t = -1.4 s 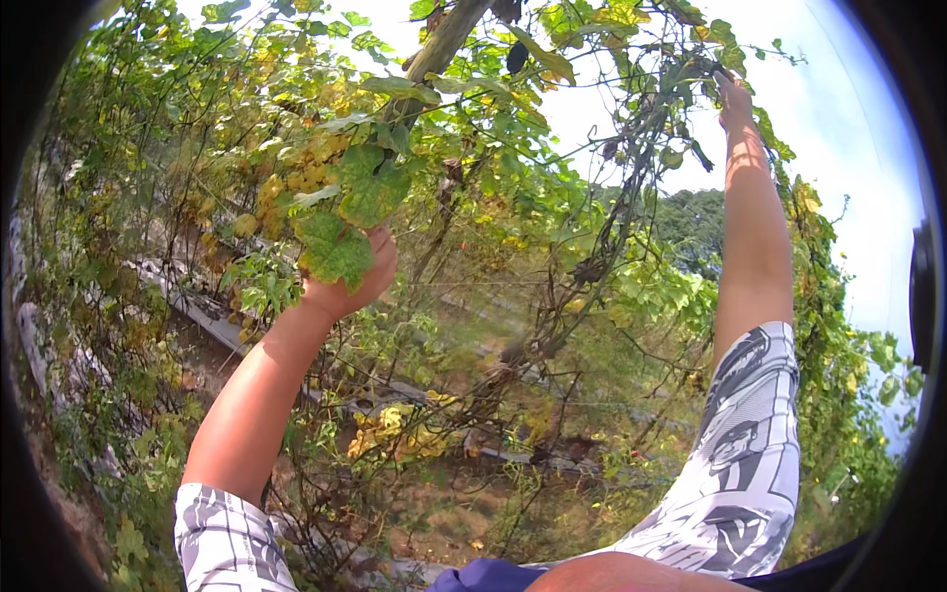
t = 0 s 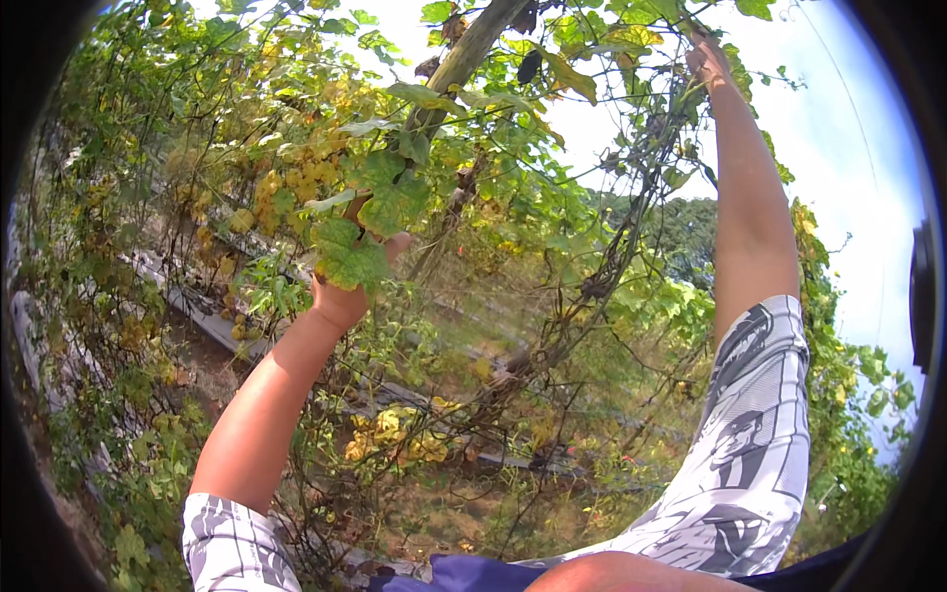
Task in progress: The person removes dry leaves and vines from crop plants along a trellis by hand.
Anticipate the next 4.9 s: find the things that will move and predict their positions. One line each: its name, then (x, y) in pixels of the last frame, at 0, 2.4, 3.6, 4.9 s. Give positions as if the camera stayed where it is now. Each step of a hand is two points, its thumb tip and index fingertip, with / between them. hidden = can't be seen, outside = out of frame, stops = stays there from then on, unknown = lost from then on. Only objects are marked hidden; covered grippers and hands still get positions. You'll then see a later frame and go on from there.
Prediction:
left hand: (383, 257)/(401, 230) (328, 247)/(326, 228) (383, 541)/(379, 535) (367, 489)/(365, 484)
right hand: (691, 51)/(704, 39) (649, 241)/(636, 233) (433, 465)/(427, 462) (496, 505)/(476, 492)

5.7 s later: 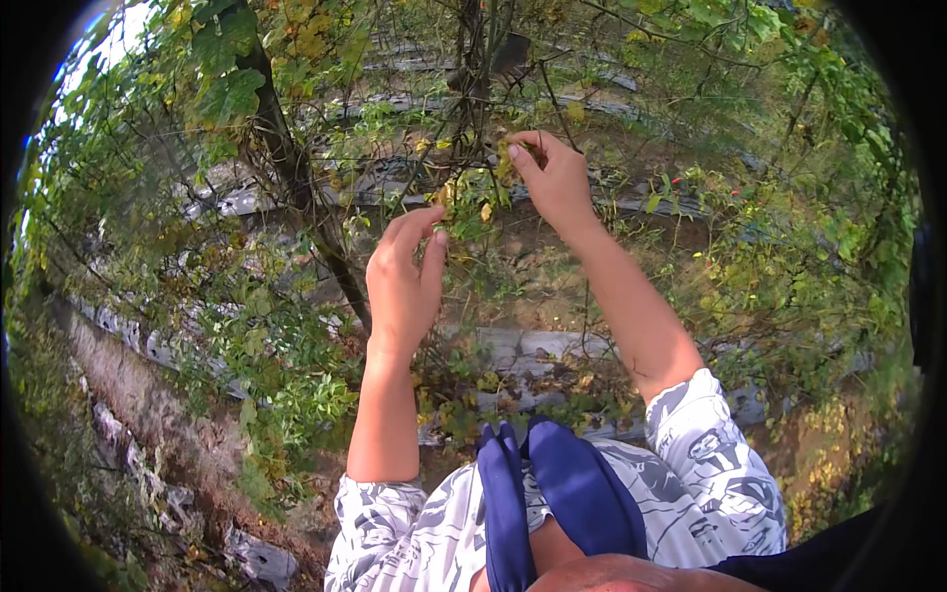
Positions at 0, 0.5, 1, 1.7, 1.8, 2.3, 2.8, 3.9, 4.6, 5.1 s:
brown dry leaf: (511, 55) (511, 55) (511, 55) (612, 79) (661, 90) hidden hidden hidden hidden hidden
dark shriveled leaf: (463, 81) (476, 114) (368, 128) hidden hidden hidden hidden hidden hidden hidden
left hand: (439, 231)/(435, 208) (475, 82)/(480, 76) (367, 123)/(365, 104) unknown
right hand: (511, 149)/(515, 140) (582, 260)/(570, 235) (579, 50)/(568, 37) (621, 74)/(617, 65) (672, 103)/(679, 86) (767, 442)/(765, 438) (755, 513)/(758, 507) unknown

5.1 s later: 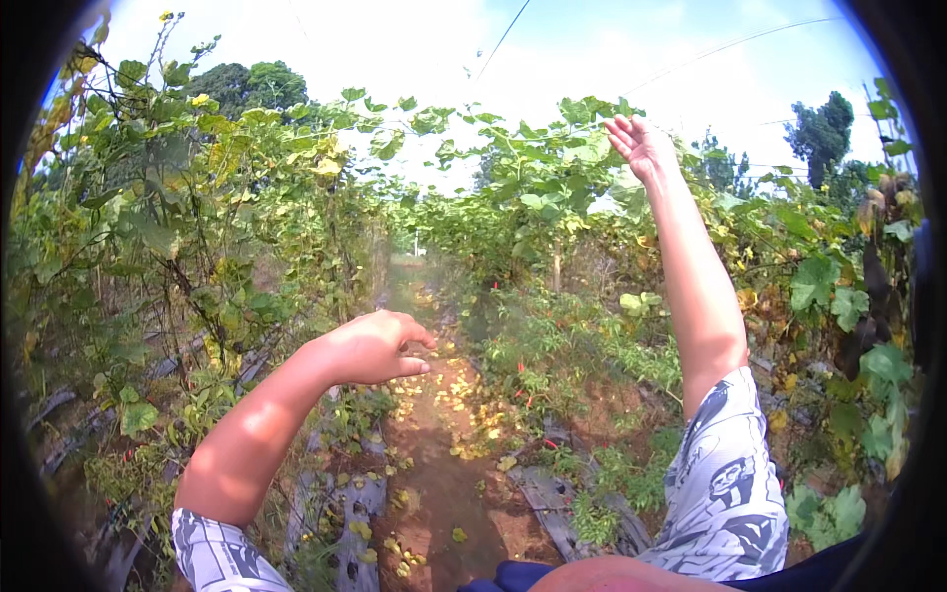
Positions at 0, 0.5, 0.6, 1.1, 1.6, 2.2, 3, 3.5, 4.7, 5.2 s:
long green vine shoot: (610, 166) (654, 26) (639, 9) outside outside outside outside outside outside (535, 93)
left hand: (425, 371)/(426, 342) (396, 349)/(396, 317) (384, 356)/(383, 328) (331, 375)/(332, 346) (363, 377)/(366, 347) (380, 367)/(382, 337) (356, 253)/(357, 228) (337, 268)/(338, 248) (306, 339)/(309, 314) (403, 380)/(409, 351)
right hand: (634, 113)/(625, 115) (656, 4)/(651, 2) outside outside outside outside outside outside outside outside

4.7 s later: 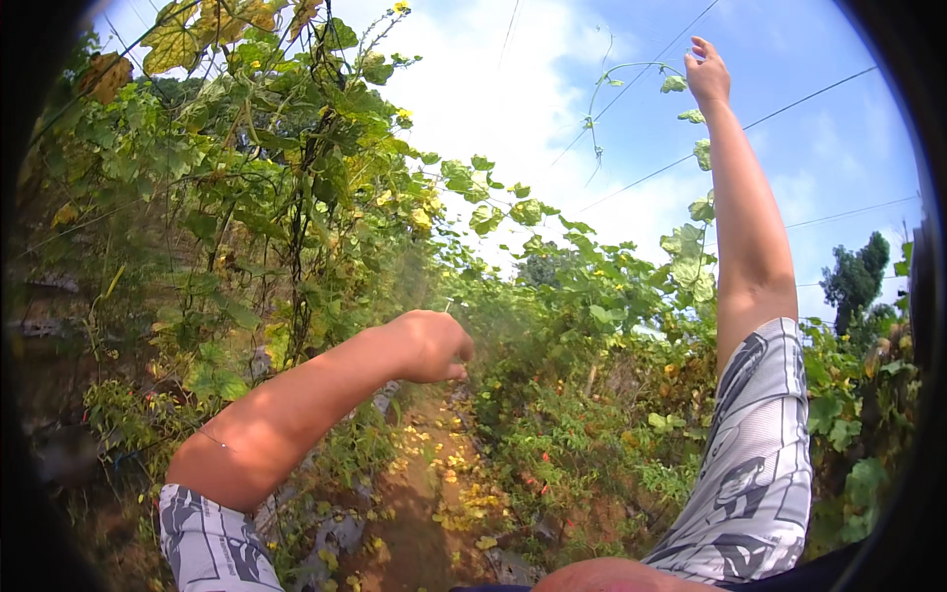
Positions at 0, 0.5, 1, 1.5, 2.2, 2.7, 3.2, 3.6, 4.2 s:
long green vine shoot: (684, 89) (699, 256) hidden hidden hidden hidden hidden hidden hidden
small spotted yellow leaf: hidden (738, 467) (738, 467) (738, 480) (738, 498) (736, 503) (736, 514) (731, 513) hidden
left hand: (460, 377)/(460, 356) (535, 434)/(535, 413) (603, 480)/(608, 471) (711, 476)/(708, 472) (737, 489)/(731, 491) (722, 483)/(721, 487) (702, 485)/(703, 475) (752, 478)/(747, 488) (743, 477)/(737, 486)
right hand: (687, 49)/(690, 38) (743, 194)/(734, 177) (781, 417)/(778, 414) (735, 488)/(746, 484) (741, 506)/(744, 503) (741, 506)/(741, 508) (743, 517)/(743, 519) (728, 514)/(731, 511) (785, 459)/(790, 442)

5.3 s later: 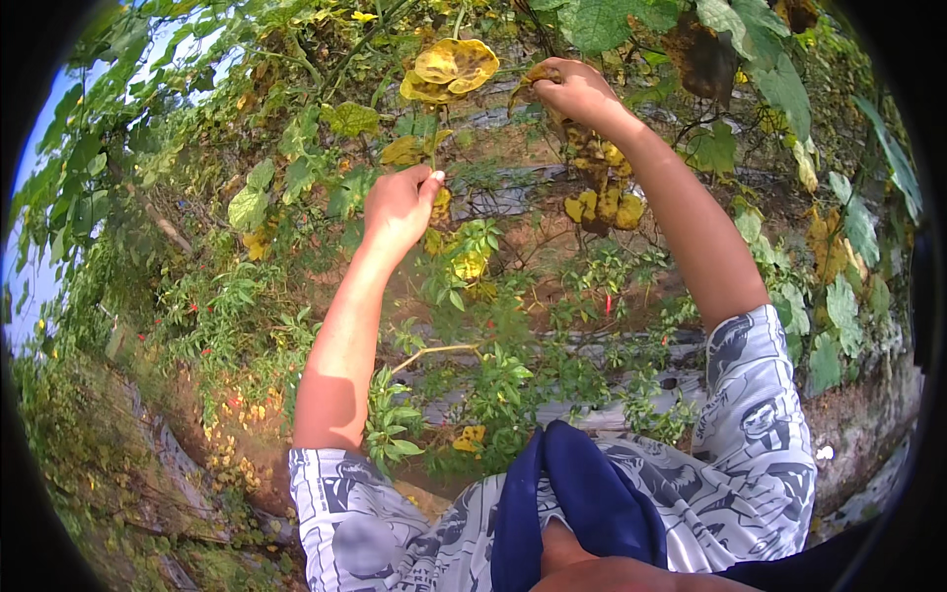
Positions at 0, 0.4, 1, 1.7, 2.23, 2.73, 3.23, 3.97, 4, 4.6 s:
large curled yellow leaf: (456, 64) (456, 64) (421, 71) (460, 76) (482, 64) hidden hidden hidden hidden hidden
orange-brown withered leaf: (536, 80) (573, 171) (614, 329) hidden hidden hidden hidden hidden hidden hidden
cluster of yellow-brown leaves: (604, 195) (604, 195) (604, 195) (604, 195) (604, 195) (604, 195) (604, 195) (604, 195) (604, 195) (599, 176)
thin vine stem with yellow leaves: (435, 170) (476, 159) (467, 167) (463, 168) (470, 172) (457, 173) (470, 166) (430, 159) (431, 159) hidden
small yellow leaf with brown edge: (422, 89) (422, 89) (422, 89) (422, 89) (422, 89) (422, 89) (472, 81) (536, 84) (532, 84) hidden
left hand: (438, 174)/(426, 186) (473, 164)/(457, 177) (465, 174)/(453, 184) (460, 183)/(446, 193) (462, 185)/(448, 193) (458, 180)/(444, 192) (469, 180)/(454, 188) (436, 162)/(430, 173) (429, 164)/(424, 173) (526, 127)/(507, 111)
right hand: (533, 87)/(541, 75) (615, 16)/outside (470, 11)/outside (497, 75)/(480, 59) (496, 48)/(501, 43) (473, 45)/(449, 42) (492, 91)/(495, 82) (571, 56)/(576, 46) (569, 71)/(570, 56) (625, 147)/(615, 151)

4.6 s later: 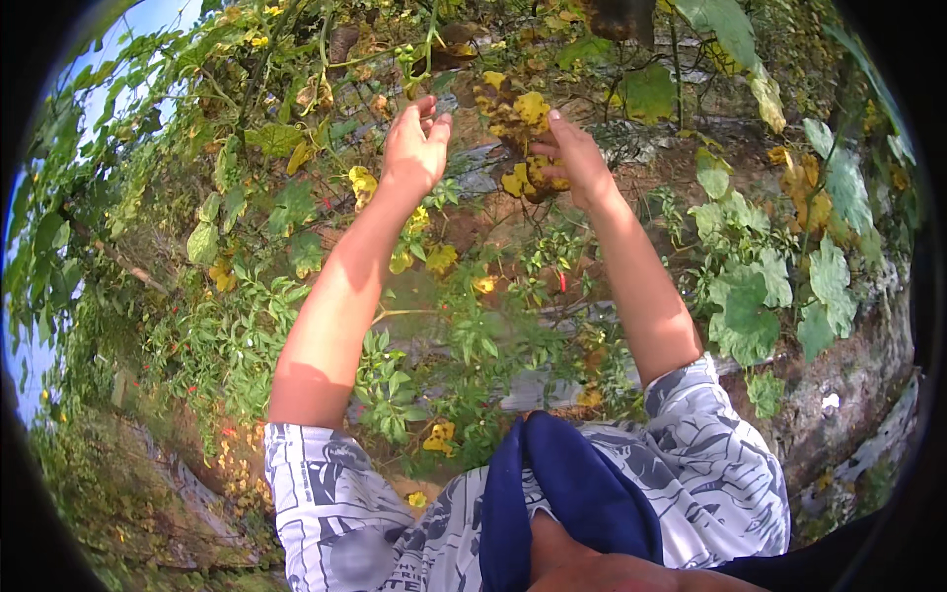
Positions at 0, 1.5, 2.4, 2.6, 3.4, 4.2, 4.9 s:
cluster of yellow-brown leaves: (530, 148) (501, 173) (537, 302) hidden hidden hidden hidden
pale yellow wilted leaf: hidden (383, 92) (383, 92) (429, 75) (432, 135) (434, 155) (437, 156)
left hand: (444, 114)/(426, 101) (469, 153)/(479, 146) (412, 83)/(378, 85) (415, 45)/(404, 60) (404, 130)/(421, 107) (405, 152)/(422, 128) (414, 157)/(427, 125)
right hand: (550, 114)/(545, 119) (529, 145)/(507, 145) (530, 126)/(502, 128) (493, 134)/(479, 131) (483, 218)/(471, 214) (507, 136)/(496, 134) (520, 192)/(503, 188)

